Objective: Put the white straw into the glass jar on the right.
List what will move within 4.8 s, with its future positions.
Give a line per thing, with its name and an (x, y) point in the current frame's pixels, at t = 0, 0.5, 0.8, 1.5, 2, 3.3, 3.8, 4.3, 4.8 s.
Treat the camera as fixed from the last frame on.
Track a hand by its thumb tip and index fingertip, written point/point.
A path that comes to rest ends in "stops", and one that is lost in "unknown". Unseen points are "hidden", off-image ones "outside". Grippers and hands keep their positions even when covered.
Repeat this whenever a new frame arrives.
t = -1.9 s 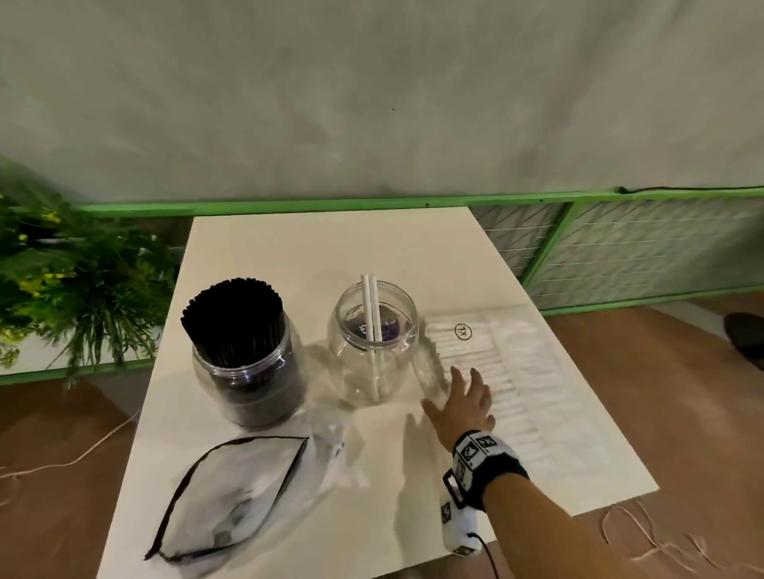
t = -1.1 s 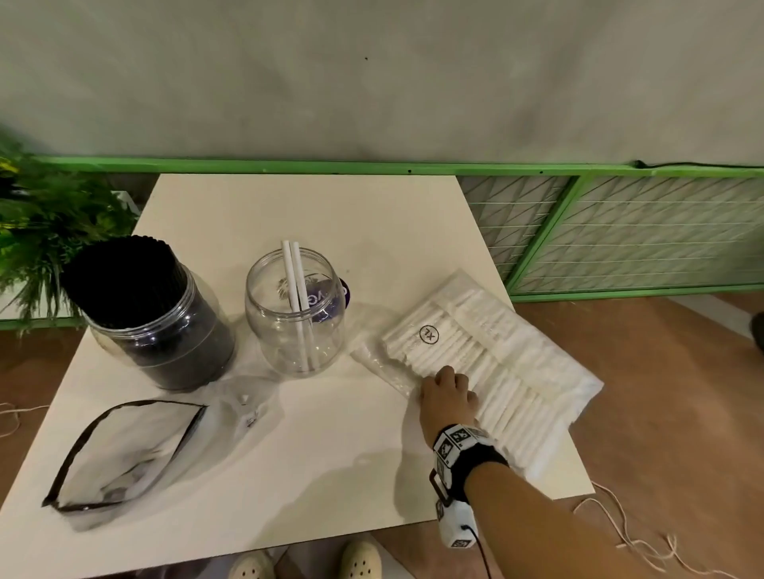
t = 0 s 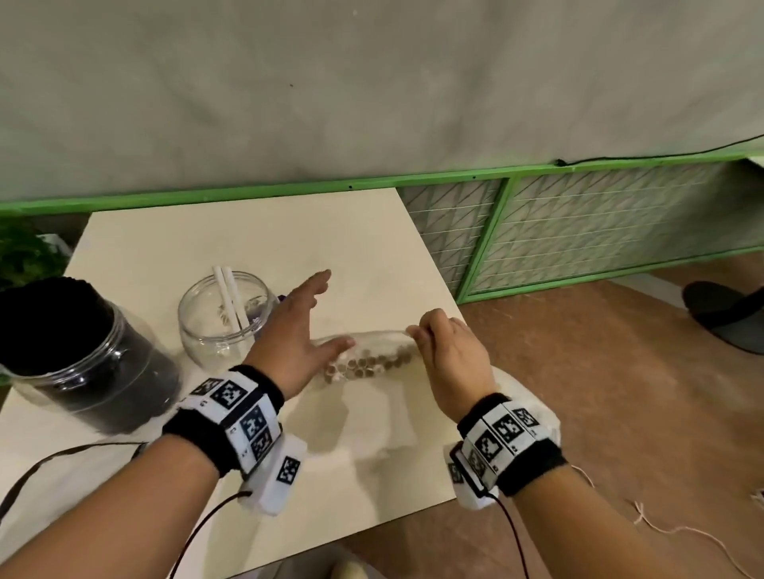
clear plastic straw bag: (388, 382) (369, 377) (337, 345) (351, 331) (307, 349) (360, 300) (329, 312) (321, 330) (330, 338)
large bundle of white straws: (370, 370) (351, 387) (313, 367) (352, 338) (307, 362) (362, 313) (336, 311) (331, 328) (337, 341)
left hand: (352, 341)/(335, 282) (298, 335)/(288, 339) (229, 305)/(216, 302) (184, 308)/(188, 309) (155, 300)/(159, 305) (333, 287)/(319, 278) (275, 320)/(269, 296) (251, 335)/(255, 314) (251, 331)/(250, 305)
right hand: (413, 328)/(423, 337) (392, 307)/(390, 309) (387, 280)/(416, 288) (193, 299)/(196, 299) (408, 265)/(400, 263) (493, 272)/(540, 237) (422, 268)/(421, 264) (428, 272)/(424, 274) (427, 269)/(425, 280)

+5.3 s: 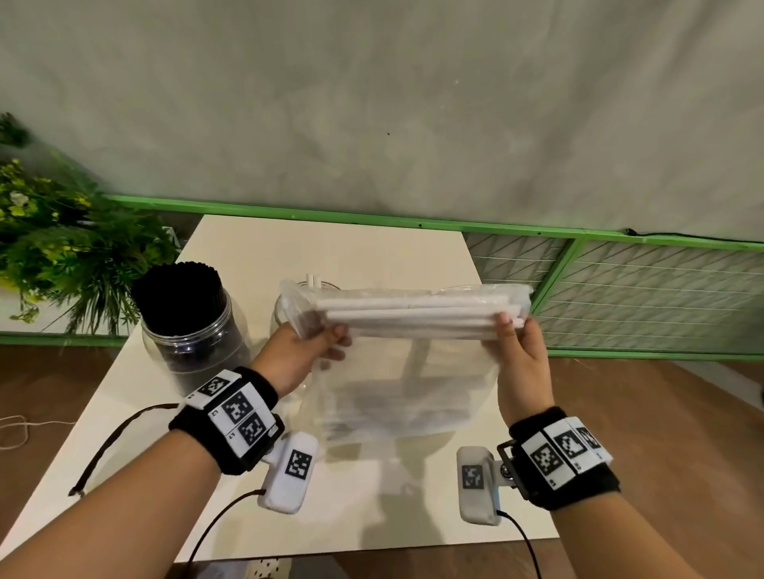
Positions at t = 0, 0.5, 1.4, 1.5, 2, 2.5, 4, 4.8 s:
clear plastic straw bag: (406, 362) (406, 372) (404, 364) (400, 369) (403, 369) (405, 347) (438, 335) (373, 370)
large bundle of white straws: (406, 370) (400, 393) (390, 412) (388, 417) (394, 417) (391, 403) (381, 398) (341, 384)
left hand: (341, 324)/(346, 324) (343, 338)/(345, 330) (321, 328)/(332, 331) (329, 358)/(334, 354) (328, 378)/(324, 373) (320, 366)/(324, 366) (348, 358)/(330, 326) (275, 349)/(276, 351)
right hand: (507, 310)/(499, 306) (509, 303)/(499, 301) (514, 302)/(505, 302) (512, 304)/(503, 304) (515, 307)/(507, 308) (536, 298)/(527, 301) (360, 348)/(354, 333) (414, 308)/(397, 312)

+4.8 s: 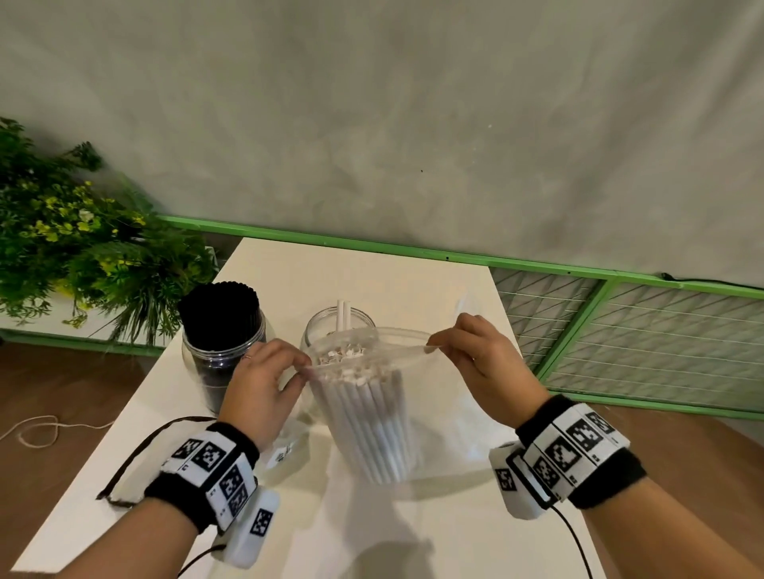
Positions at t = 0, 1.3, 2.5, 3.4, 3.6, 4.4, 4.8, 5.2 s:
clear plastic straw bag: (400, 400) (386, 454) (362, 451) (349, 452) (348, 448) (348, 460) (349, 463) (350, 471)
large bundle of white straws: (368, 412) (360, 421) (348, 416) (339, 417) (345, 414) (343, 408) (345, 403) (349, 409)
left hand: (307, 371)/(307, 373) (331, 404)/(318, 417) (328, 370)/(339, 382) (325, 375)/(332, 372) (308, 391)/(312, 394) (290, 412)/(308, 410) (295, 445)/(313, 402) (297, 464)/(322, 422)
right hand: (445, 341)/(427, 344) (382, 446)/(399, 378) (357, 448)/(375, 364) (362, 449)/(367, 384) (366, 445)/(373, 381) (360, 435)/(387, 392) (364, 436)/(385, 425) (363, 453)/(383, 429)

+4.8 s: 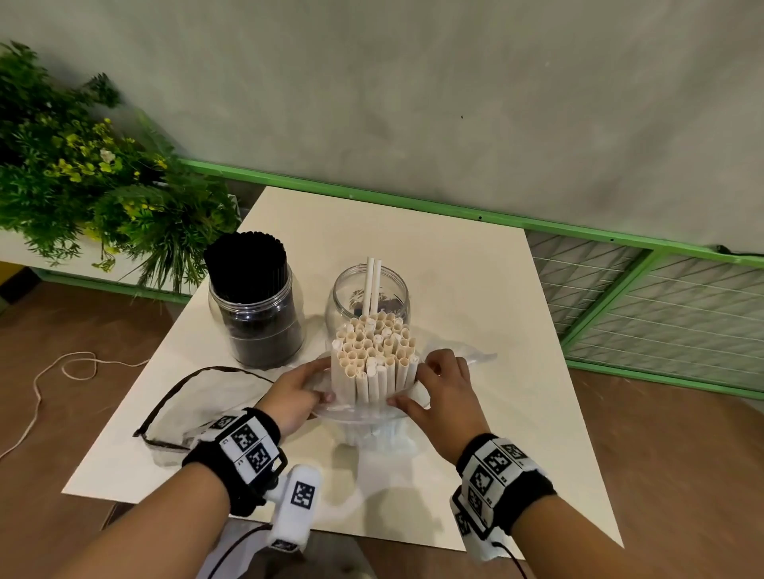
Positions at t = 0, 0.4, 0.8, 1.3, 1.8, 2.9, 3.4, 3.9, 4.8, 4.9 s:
clear plastic straw bag: (376, 424) (376, 430) (374, 433) (382, 436) (385, 441) (392, 443) (401, 446) (399, 453) (404, 457) (405, 456)
large bundle of white straws: (374, 364) (377, 370) (379, 370) (393, 359) (395, 367) (389, 397) (398, 405) (404, 410) stops
left hand: (322, 402)/(340, 361) (323, 420)/(347, 381) (330, 399)/(345, 378) (347, 437)/(343, 383) (348, 375)/(350, 363) (430, 384)/(423, 359) (434, 372)/(417, 364) (438, 377)/(420, 369) (443, 382)/(428, 375) (441, 383)/(427, 375)
right hand: (392, 398)/(414, 389) (391, 415)/(410, 393) (391, 416)/(412, 399) (395, 415)/(420, 404) (403, 432)/(421, 416) (405, 427)/(415, 402) (445, 457)/(436, 458) (408, 455)/(424, 404) (424, 447)/(436, 444) (424, 430)/(448, 448)

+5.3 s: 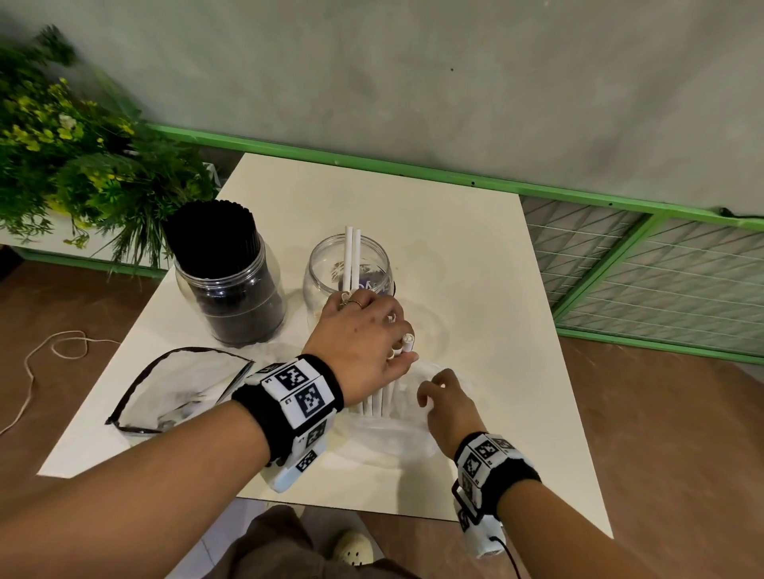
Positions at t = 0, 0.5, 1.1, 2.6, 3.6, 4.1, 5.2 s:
clear plastic straw bag: (388, 430) (388, 428) (382, 430) (343, 379) (234, 401) (248, 406) (270, 398)
large bundle of white straws: (380, 392) (381, 390) (381, 391) (320, 328) (169, 347) (175, 350) (194, 355)
left hand: (416, 355)/(401, 348) (416, 354)/(400, 348) (413, 356)/(399, 348) (367, 272)/(346, 275) (193, 308)/(200, 296) (202, 328)/(214, 284) (195, 322)/(195, 291)
right hand: (442, 413)/(421, 406) (432, 415)/(408, 388) (404, 427)/(408, 374) (380, 346)/(362, 325) (276, 362)/(232, 342) (278, 356)/(280, 344) (219, 340)/(215, 316)

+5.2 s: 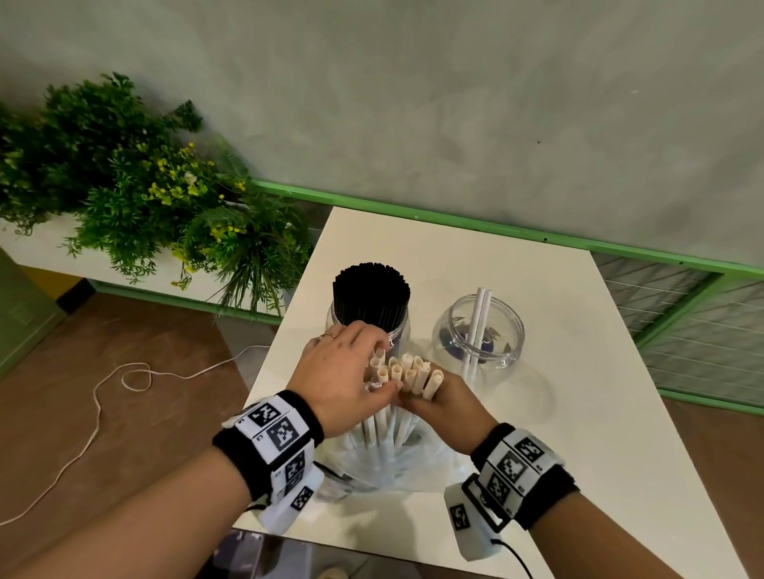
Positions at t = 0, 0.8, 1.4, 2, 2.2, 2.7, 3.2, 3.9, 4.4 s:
small handful of white straws: hidden (424, 391) (430, 395) (570, 243) (540, 285) (537, 275) (507, 304) (496, 341) (499, 337)
round clear glass jar: (476, 343) (476, 343) (476, 343) (476, 343) (476, 343) (476, 343) (476, 343) (487, 366) (488, 367)
left hand: (398, 382)/(388, 353) (401, 379)/(400, 361) (412, 379)/(407, 356) (409, 372)/(400, 361) (406, 372)/(396, 361) stops
right hand: (395, 397)/(392, 374) (425, 369)/(421, 337) (430, 366)/(426, 328) (599, 208)/(621, 170) (568, 249)/(582, 216) (568, 243)/(581, 210) (528, 279)/(533, 251) (500, 312)/(495, 298) (497, 306)/(501, 293)

